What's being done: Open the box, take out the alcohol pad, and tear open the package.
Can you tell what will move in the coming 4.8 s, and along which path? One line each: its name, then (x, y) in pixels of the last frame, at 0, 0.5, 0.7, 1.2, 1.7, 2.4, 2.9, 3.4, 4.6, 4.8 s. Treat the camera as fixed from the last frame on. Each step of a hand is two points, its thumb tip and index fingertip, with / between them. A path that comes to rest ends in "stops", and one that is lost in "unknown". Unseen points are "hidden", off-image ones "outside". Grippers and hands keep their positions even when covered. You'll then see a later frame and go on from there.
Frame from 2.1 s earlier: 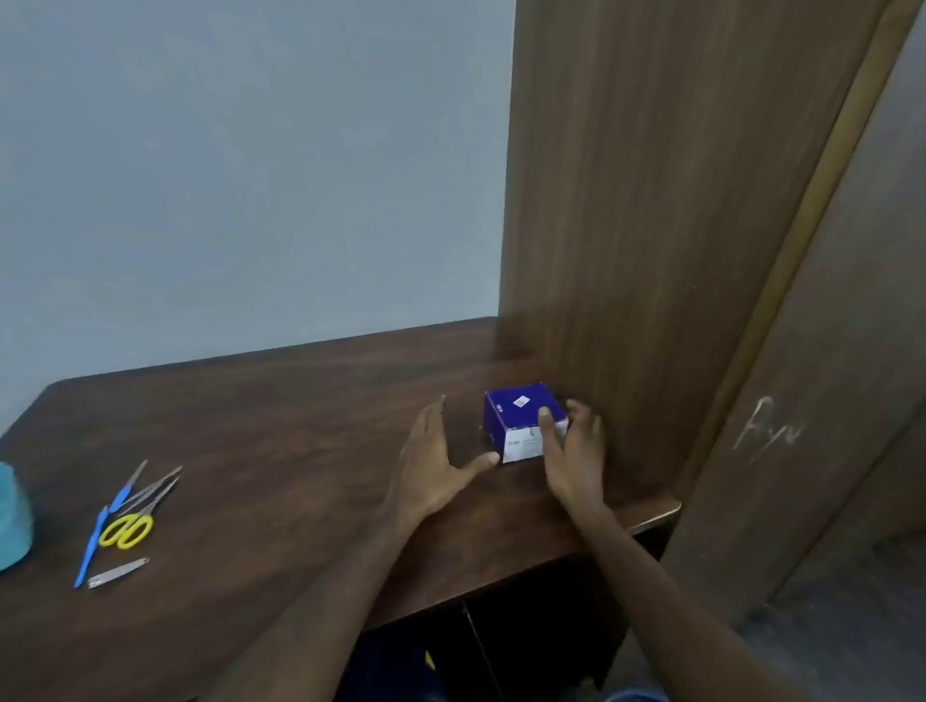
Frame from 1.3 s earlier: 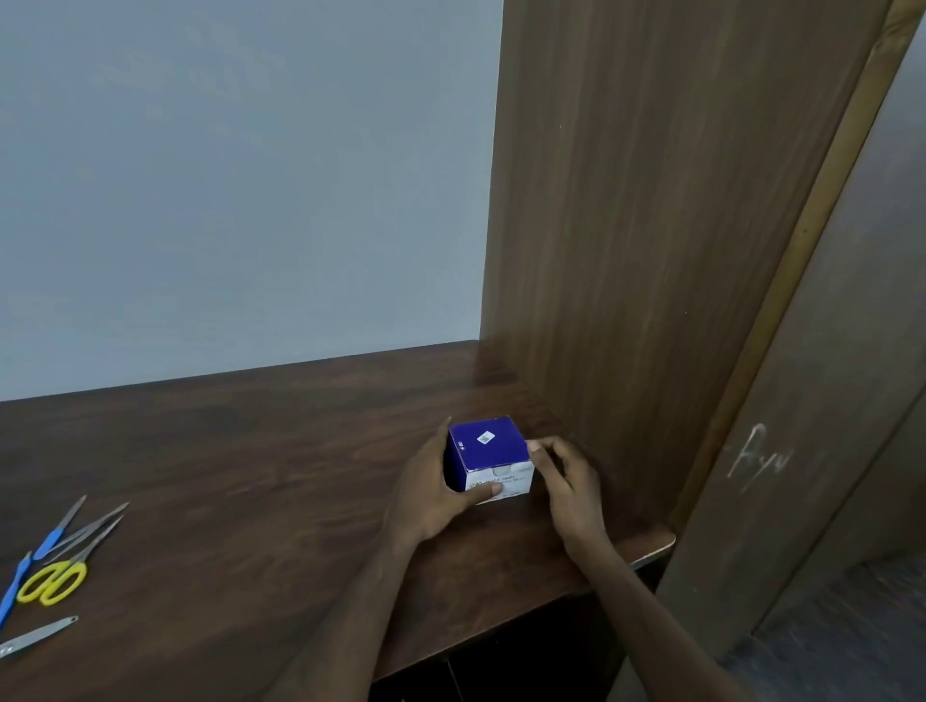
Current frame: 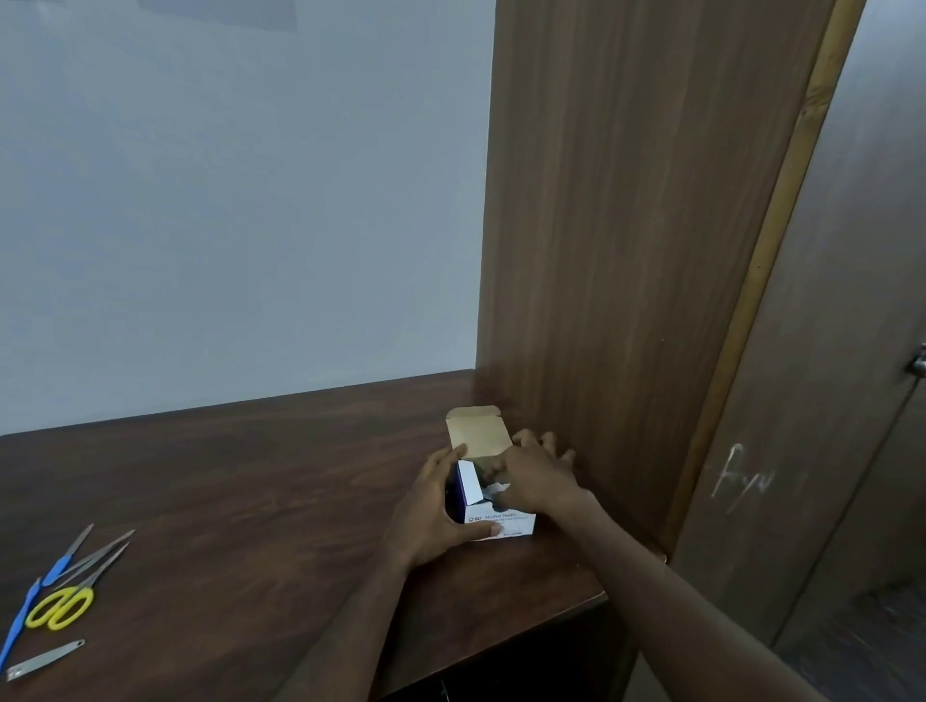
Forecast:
purple and white cardboard box: (489, 499) (487, 499) (489, 503) (493, 497) (495, 499) (490, 486) (493, 484) (496, 483) (515, 488) (515, 488)
white alcohol pad wrapper: hidden hidden (493, 467) (550, 464) (553, 452) (539, 461) (546, 465) (556, 455) (317, 467) (312, 466)
left hand: (506, 532)/(469, 441) (505, 528)/(470, 440) (507, 528)/(470, 439) (500, 523)/(468, 452) (504, 527)/(468, 459) (491, 528)/(449, 470) (494, 525)/(473, 462) (485, 489)/(456, 445) (288, 458)/(294, 466) (312, 471)/(311, 465)
right hand: (485, 494)/(490, 474) (488, 469)/(490, 470) (499, 463)/(496, 462) (558, 468)/(562, 462) (549, 458)/(544, 451) (507, 476)/(525, 456) (517, 471)/(538, 451) (555, 460)/(571, 434) (306, 463)/(319, 463) (309, 457)/(318, 463)

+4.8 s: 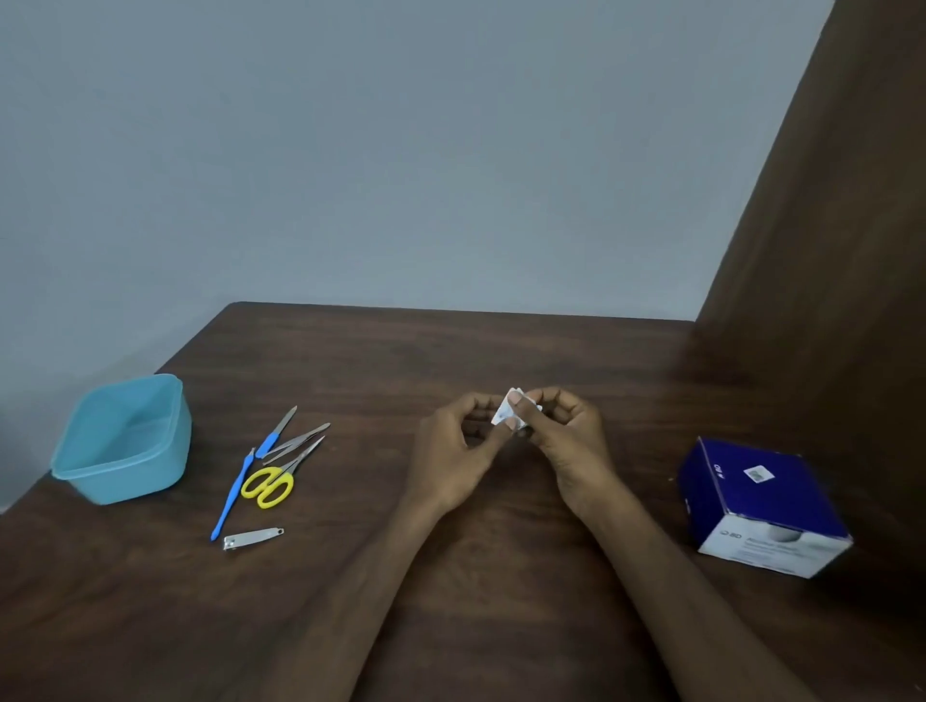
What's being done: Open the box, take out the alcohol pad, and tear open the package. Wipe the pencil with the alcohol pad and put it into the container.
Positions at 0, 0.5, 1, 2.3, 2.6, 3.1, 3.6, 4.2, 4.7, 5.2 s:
white alcohol pad wrapper: (512, 410) (493, 414) (500, 418) hidden (585, 422) stops
small white alcohol pad: hidden hidden (574, 378) (537, 408) (512, 442) (504, 453) (512, 458) (506, 464) (505, 461) (499, 461)
blue pencil-like tool: (233, 494) (233, 494) (233, 494) (233, 494) (233, 494) (233, 494) (226, 490) (224, 480) (280, 472) (330, 465)
left hand: (514, 417)/(511, 407) (485, 413)/(487, 399) (486, 416)/(493, 418) (487, 428)/(485, 415) (444, 506)/(442, 454) (222, 489)/(223, 484) (217, 507)/(200, 496) (216, 480)/(225, 493) (358, 447)/(329, 409) (196, 423)/(122, 399)
right hand: (511, 398)/(519, 407) (503, 415)/(508, 420) (567, 376)/(572, 374) (534, 406)/(534, 403) (508, 440)/(508, 437) (499, 452)/(500, 447) (508, 454)/(508, 448) (502, 459)/(500, 454) (502, 457)/(500, 453) (494, 456)/(493, 451)

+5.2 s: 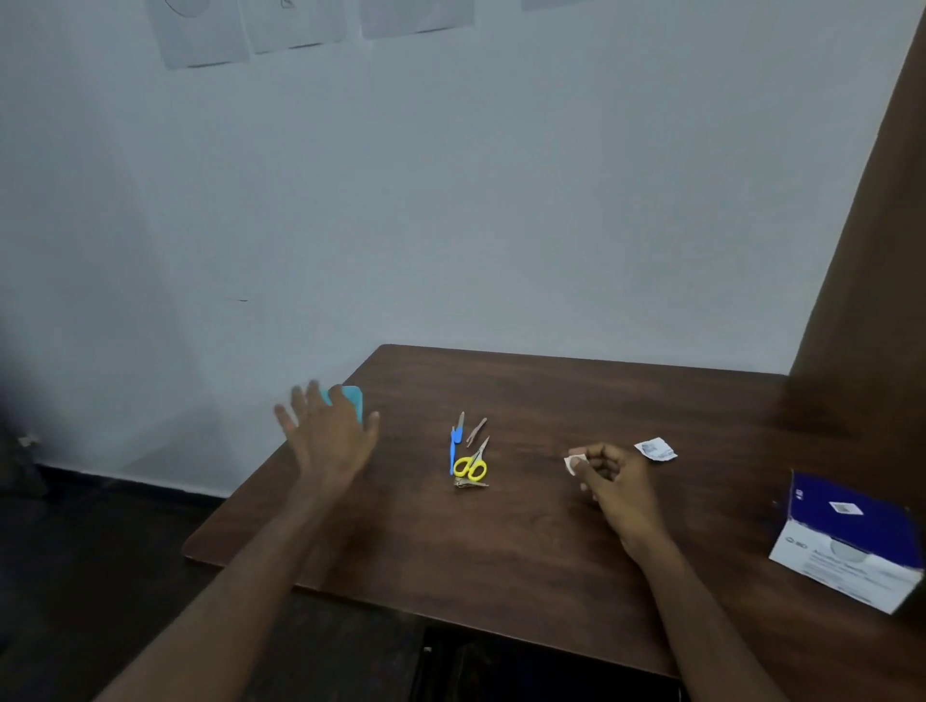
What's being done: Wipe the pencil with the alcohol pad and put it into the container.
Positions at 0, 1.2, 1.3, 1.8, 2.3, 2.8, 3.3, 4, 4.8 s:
small white alcohol pad: (574, 463) (575, 465) (576, 466) (578, 467) (576, 466) (577, 461) (584, 457) (573, 402) (598, 401)
blue pencil-like tool: (453, 452) (450, 443) (450, 444) (450, 442) (446, 442) (530, 401) (569, 398) (564, 389) (582, 413)
left hand: (373, 415)/(333, 397) (451, 456)/(444, 452) (447, 459)/(441, 453) (446, 453)/(440, 458) (423, 454)/(425, 459) (512, 416)/(514, 420) (552, 409)/(553, 415) (548, 402)/(547, 402) (564, 425)/(570, 425)
right hand: (570, 459)/(570, 455) (571, 462)/(570, 460) (571, 462)/(570, 460) (574, 462)/(573, 460) (572, 464)/(572, 461) (575, 458)/(574, 455) (581, 453)/(581, 453) (575, 399)/(575, 396) (598, 399)/(602, 399)

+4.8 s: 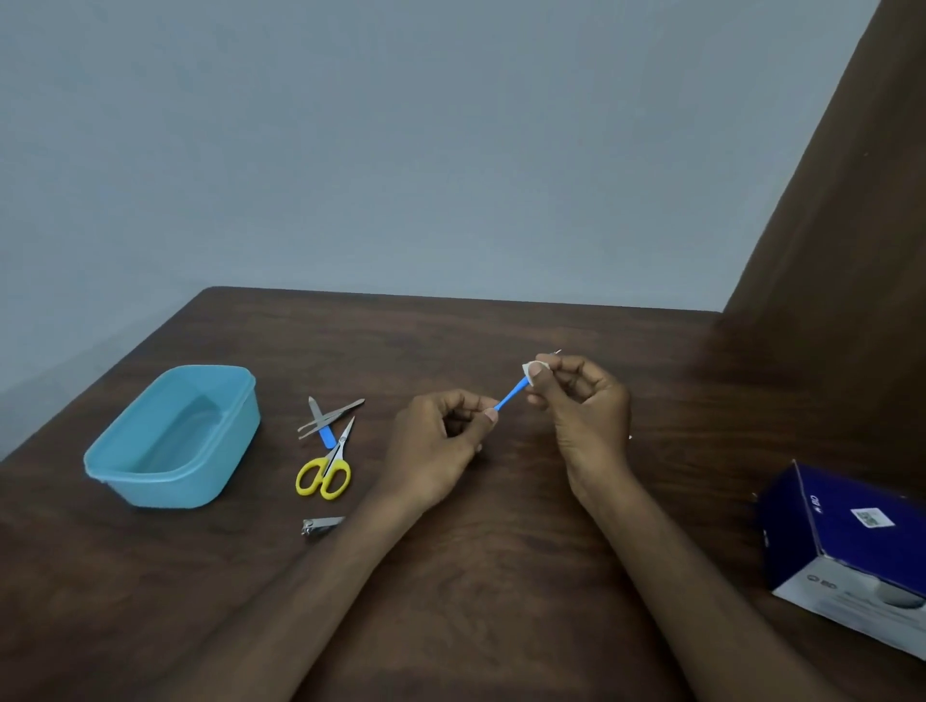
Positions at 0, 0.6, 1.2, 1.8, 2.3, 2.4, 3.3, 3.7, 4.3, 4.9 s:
small white alcohol pad: (535, 371) (521, 378) (548, 370) (559, 358) (546, 358) (553, 357) (541, 359) (545, 350) (531, 371) (519, 370)
blue pencil-like tool: (514, 392) (504, 393) (516, 391) (520, 387) (510, 384) (513, 383) (511, 381) (508, 375) (513, 370) (522, 377)
left hand: (489, 411)/(496, 412) (481, 405)/(490, 412) (483, 409)/(492, 416) (488, 403)/(491, 412) (480, 397)/(482, 407) (480, 396)/(483, 404) (476, 396)/(477, 408) (476, 390)/(480, 403) (484, 393)/(483, 414) (490, 392)/(486, 418)
right hand: (535, 368)/(540, 368) (515, 374)/(525, 374) (546, 365)/(550, 368) (551, 356)/(568, 347) (542, 356)/(546, 357) (547, 353)/(541, 362) (544, 368)/(535, 358) (536, 364)/(524, 369) (530, 387)/(551, 393) (528, 382)/(542, 357)

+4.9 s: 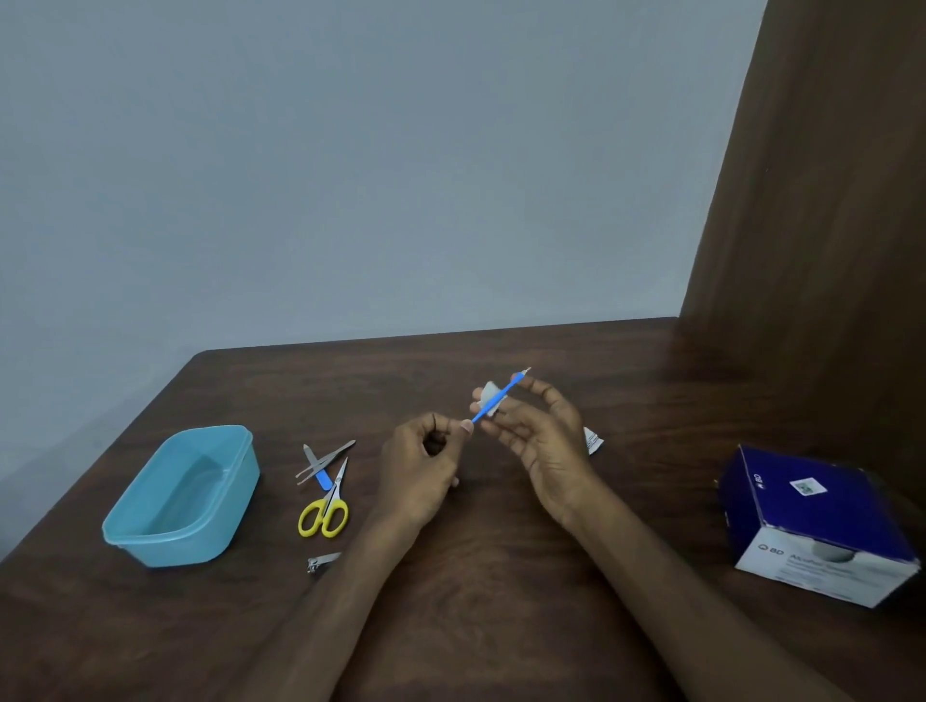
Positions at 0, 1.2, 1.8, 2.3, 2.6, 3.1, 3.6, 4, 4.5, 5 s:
small white alcohol pad: (491, 395) (474, 405) (473, 413) (450, 444) (449, 451) (456, 435) (460, 425) (479, 403) (484, 392) (501, 386)
blue pencil-like tool: (493, 401) (479, 380) (476, 389) (450, 422) (430, 414) (444, 413) (455, 416) (483, 386) (493, 380) (494, 394)
left hand: (466, 418)/(466, 442) (455, 409)/(462, 433) (425, 387)/(445, 399) (448, 403)/(448, 412) (423, 389)/(424, 401) (437, 400)/(445, 396) (453, 406)/(456, 405) (450, 399)/(454, 397) (474, 425)/(479, 430) (460, 417)/(468, 438)
right hand: (499, 405)/(510, 380) (477, 407)/(480, 391) (470, 410)/(489, 384) (444, 445)/(471, 404) (441, 458)/(465, 418) (447, 443)/(470, 412) (452, 432)/(473, 404) (468, 405)/(490, 385) (477, 393)/(498, 379) (489, 386)/(506, 378)

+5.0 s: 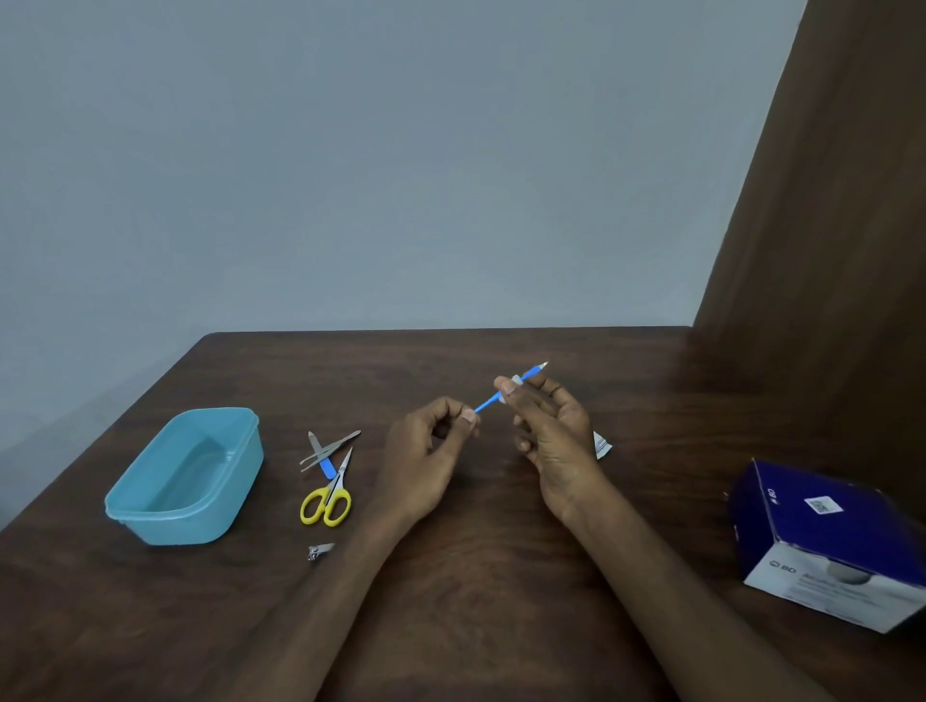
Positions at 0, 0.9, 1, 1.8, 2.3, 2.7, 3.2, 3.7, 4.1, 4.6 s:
small white alcohol pad: (512, 384) (511, 383) (510, 381) (525, 378) (538, 372) (526, 379) (506, 406) (491, 422) (492, 430) (489, 431)
blue pencil-like tool: (505, 391) (502, 394) (500, 392) (500, 395) (504, 395) (497, 404) (450, 391) (338, 388) (187, 433) hidden
left hand: (468, 412)/(476, 434) (481, 410)/(476, 439) (476, 408)/(480, 439) (467, 401)/(489, 424) (478, 414)/(480, 408) (477, 423)/(479, 410) (447, 414)/(449, 401) (326, 411)/(319, 405) (168, 472)/(121, 473) (191, 463)/(143, 462)
right hand: (501, 382)/(517, 375) (503, 383)/(521, 369) (502, 384)/(519, 368) (519, 374)/(538, 361) (532, 378)/(552, 366) (521, 379)/(545, 369) (507, 398)/(513, 394) (485, 430)/(491, 404) (490, 445)/(494, 415) (487, 439)/(490, 415)

